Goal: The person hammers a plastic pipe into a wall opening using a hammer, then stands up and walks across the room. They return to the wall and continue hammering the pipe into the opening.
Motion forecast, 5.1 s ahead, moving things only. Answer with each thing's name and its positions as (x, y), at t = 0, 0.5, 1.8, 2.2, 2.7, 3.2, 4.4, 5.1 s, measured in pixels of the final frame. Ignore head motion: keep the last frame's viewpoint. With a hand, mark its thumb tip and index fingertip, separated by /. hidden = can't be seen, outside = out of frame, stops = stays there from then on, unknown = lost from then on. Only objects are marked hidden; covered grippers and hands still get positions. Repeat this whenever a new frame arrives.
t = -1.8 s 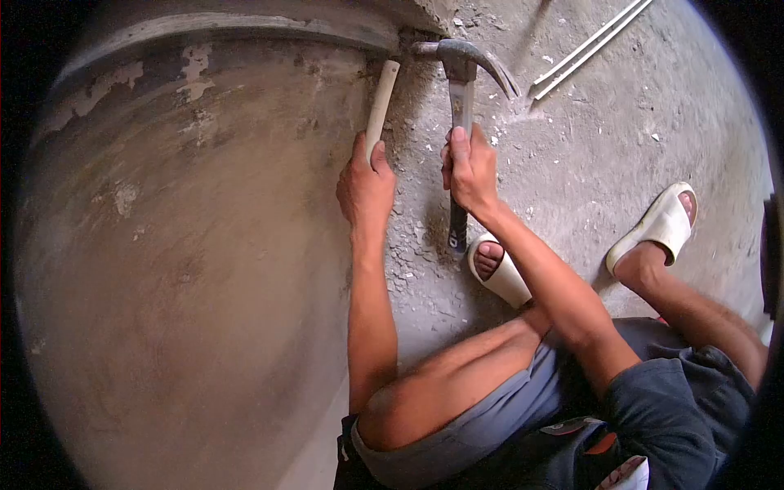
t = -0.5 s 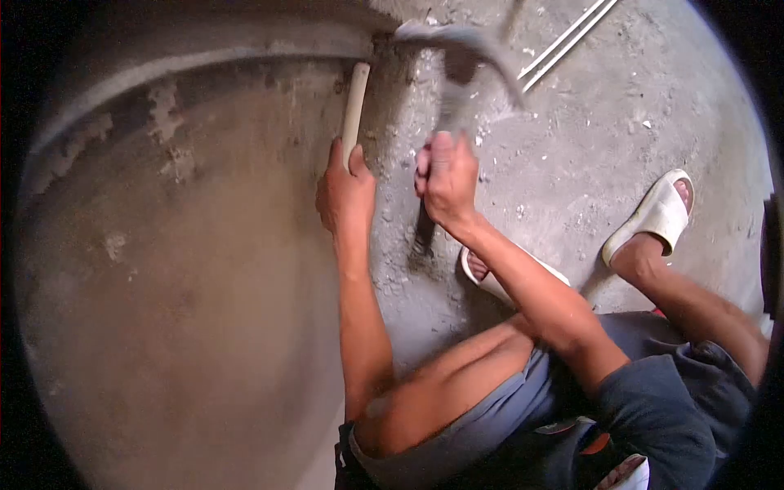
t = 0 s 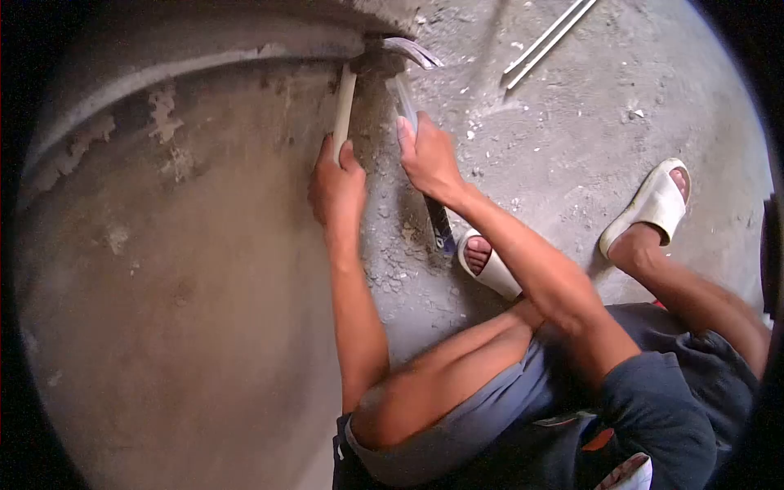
claw hammer: (408, 120) (435, 126) (449, 127) (463, 135) (417, 120) (436, 126) (409, 157) (442, 133)
short white plastic pipe: (342, 120) (372, 157) (347, 127) (346, 125) (335, 133) (348, 136) (351, 141) (348, 132)
left hand: (349, 144)/(340, 137) (355, 155)/(384, 153) (353, 155)/(341, 151) (352, 158)/(344, 149) (355, 141)/(344, 138) (357, 164)/(341, 154) (356, 169)/(339, 154) (353, 161)/(336, 147)
right hand: (410, 118)/(417, 131) (424, 131)/(432, 141) (443, 140)/(426, 145) (430, 143)/(415, 161) (407, 123)/(415, 136) (434, 128)/(428, 147) (419, 152)/(409, 167) (446, 142)/(425, 149)

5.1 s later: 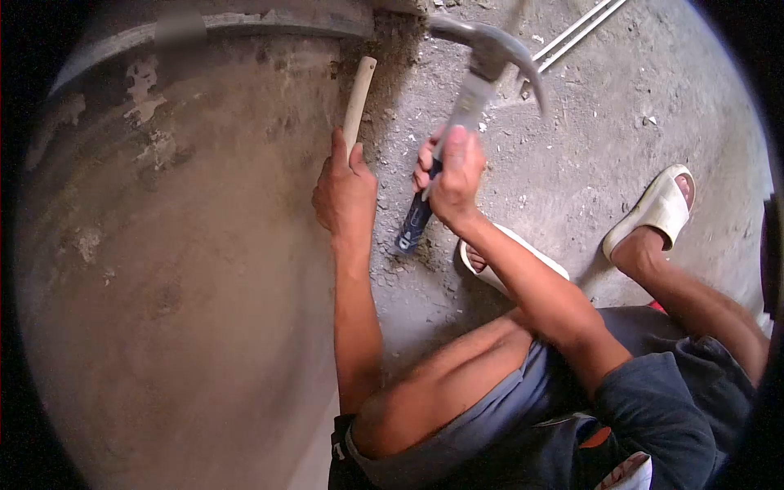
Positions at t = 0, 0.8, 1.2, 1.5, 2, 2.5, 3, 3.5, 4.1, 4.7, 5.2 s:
claw hammer: (463, 122) (446, 114) (480, 102) (451, 118) (416, 140) (454, 131) (446, 142) (447, 145) (460, 123) (450, 114) (461, 125)
short white plastic pipe: (353, 115) (348, 112) (377, 140) (350, 118) (351, 124) (356, 126) (355, 147) (348, 124) (368, 134) (359, 117) (366, 117)
left hand: (357, 147)/(338, 131) (352, 141)/(335, 127) (380, 163)/(370, 146) (356, 154)/(335, 134) (358, 156)/(339, 137) (364, 159)/(345, 142) (355, 190)/(345, 183) (350, 156)/(338, 147) (377, 169)/(378, 172) (370, 148)/(349, 132) (375, 155)/(354, 136)
right hand: (469, 132)/(442, 138) (465, 111)/(438, 128) (477, 103)/(465, 126) (448, 119)/(437, 137) (409, 145)/(407, 159) (453, 135)/(435, 150) (415, 169)/(415, 170) (437, 143)/(440, 134) (454, 159)/(445, 129) (450, 113)/(442, 132) (450, 127)/(449, 146)

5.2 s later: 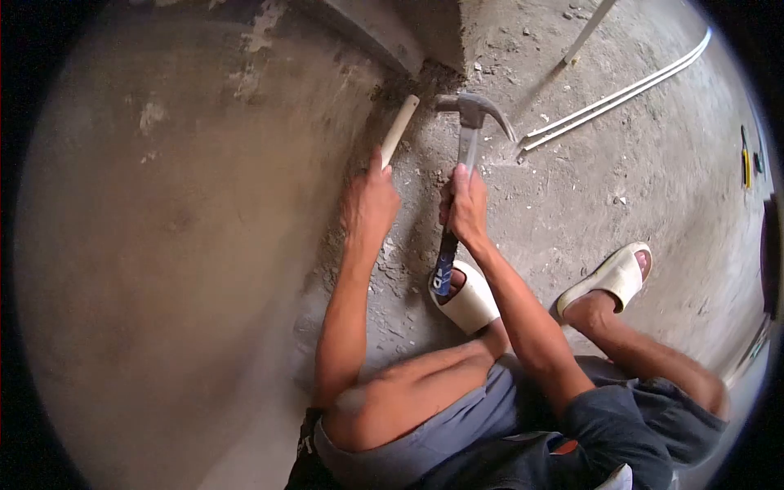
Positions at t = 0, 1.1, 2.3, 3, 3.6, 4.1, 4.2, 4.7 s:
claw hammer: (464, 170) (427, 175) (471, 162) (477, 167) (462, 161) (478, 166) (445, 163) (464, 165)
short white plastic pipe: (392, 140) (378, 145) (372, 140) (396, 159) (391, 137) (391, 133) (392, 130) (386, 132)
left hand: (389, 172)/(375, 152) (376, 170)/(365, 151) (370, 165)/(358, 148) (392, 172)/(406, 171) (389, 160)/(379, 141) (391, 159)/(379, 137) (391, 157)/(379, 133) (382, 162)/(370, 136)
right hand: (456, 168)/(448, 185) (439, 174)/(427, 182) (442, 162)/(429, 174) (476, 161)/(460, 187) (466, 159)/(446, 173) (468, 160)/(446, 172) (443, 148)/(432, 171) (463, 158)/(453, 177)

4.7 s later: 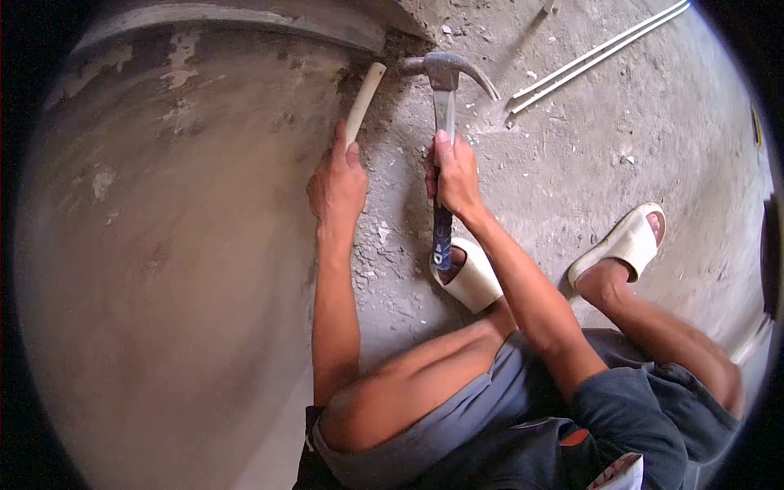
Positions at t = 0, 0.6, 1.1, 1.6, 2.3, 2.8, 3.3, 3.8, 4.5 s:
claw hammer: (445, 138) (415, 148) (446, 135) (417, 134) (408, 140) (440, 130) (444, 135) (434, 152) (429, 153)
right hand: (441, 132)/(435, 153) (427, 141)/(411, 157) (429, 135)/(411, 158) (420, 122)/(416, 149) (398, 130)/(405, 150) (417, 127)/(409, 148) (443, 134)/(432, 146) (430, 151)/(411, 157) (410, 157)/(392, 172)

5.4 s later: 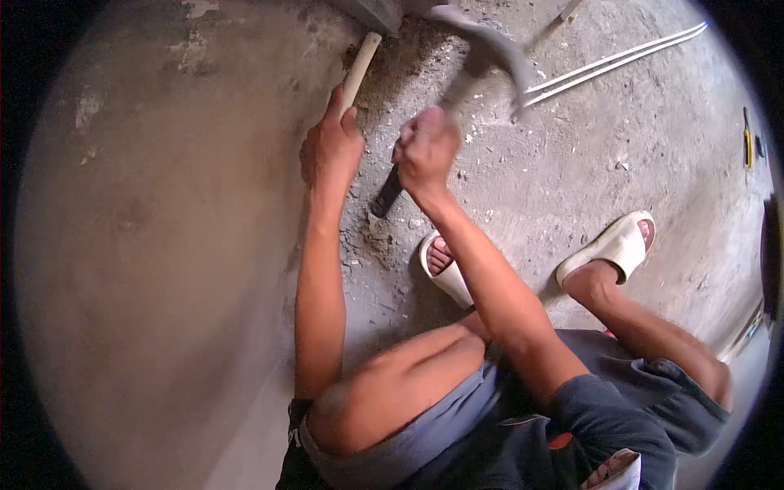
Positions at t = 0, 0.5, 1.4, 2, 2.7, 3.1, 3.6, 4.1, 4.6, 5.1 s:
claw hammer: (446, 110) (450, 112) (449, 117) (443, 127) (461, 123) (459, 120) (462, 122) (466, 110) (465, 118) (428, 118)
short white plastic pipe: (352, 86) (361, 111) (354, 97) (363, 92) (351, 98) (360, 88) (369, 80) stops
left hand: (350, 115)/(337, 92) (364, 129)/(356, 112) (353, 125)/(342, 103) (357, 119)/(349, 95) (346, 130)/(337, 103) (354, 117)/(347, 90) (360, 109)/(352, 86) (365, 116)/(355, 89) stops
right hand: (418, 106)/(409, 128) (450, 107)/(428, 125) (431, 124)/(418, 130) (446, 122)/(425, 139) (461, 120)/(440, 134) (457, 120)/(436, 131) (449, 115)/(424, 129) (467, 105)/(448, 119) (464, 115)/(441, 127) (459, 117)/(433, 126)

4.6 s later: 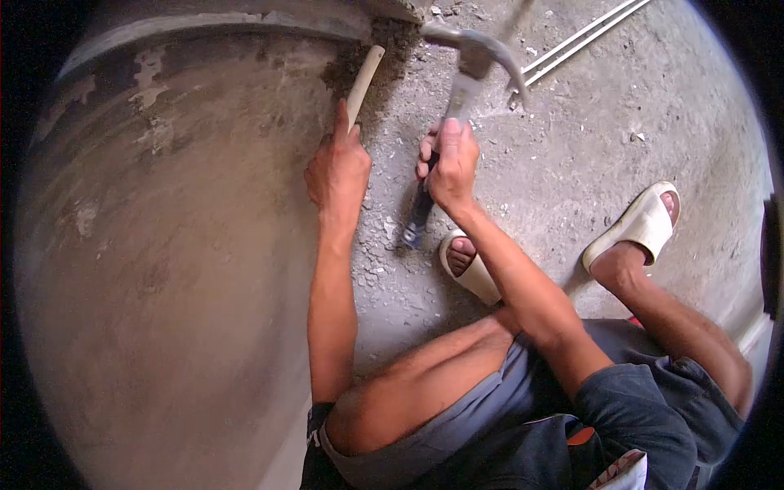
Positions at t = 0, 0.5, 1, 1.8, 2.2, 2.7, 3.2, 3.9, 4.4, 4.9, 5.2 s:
claw hammer: (453, 120) (416, 126) (452, 116) (435, 129) (448, 138) (410, 139) (454, 123) (438, 121) (433, 127) stops
short white plastic pipe: (355, 98) (356, 97) (355, 93) (349, 112) (349, 114) (346, 110) (346, 103) (363, 136) (342, 120) (356, 117) (342, 112)
left hand: (357, 132)/(342, 108) (358, 133)/(344, 105) (356, 129)/(342, 105) (347, 150)/(333, 124) (346, 150)/(334, 125) (343, 145)/(332, 122) (348, 137)/(333, 117) (366, 163)/(348, 138) (347, 146)/(334, 124) (359, 146)/(344, 123) (345, 141)/(331, 121)
right hand: (450, 118)/(431, 133) (446, 120)/(424, 132) (439, 107)/(421, 126) (434, 119)/(419, 142) (448, 139)/(422, 150) (432, 131)/(413, 148) (452, 119)/(424, 137) (431, 115)/(424, 140) (421, 130)/(412, 140) (430, 125)/(426, 143) (427, 123)/(427, 143)

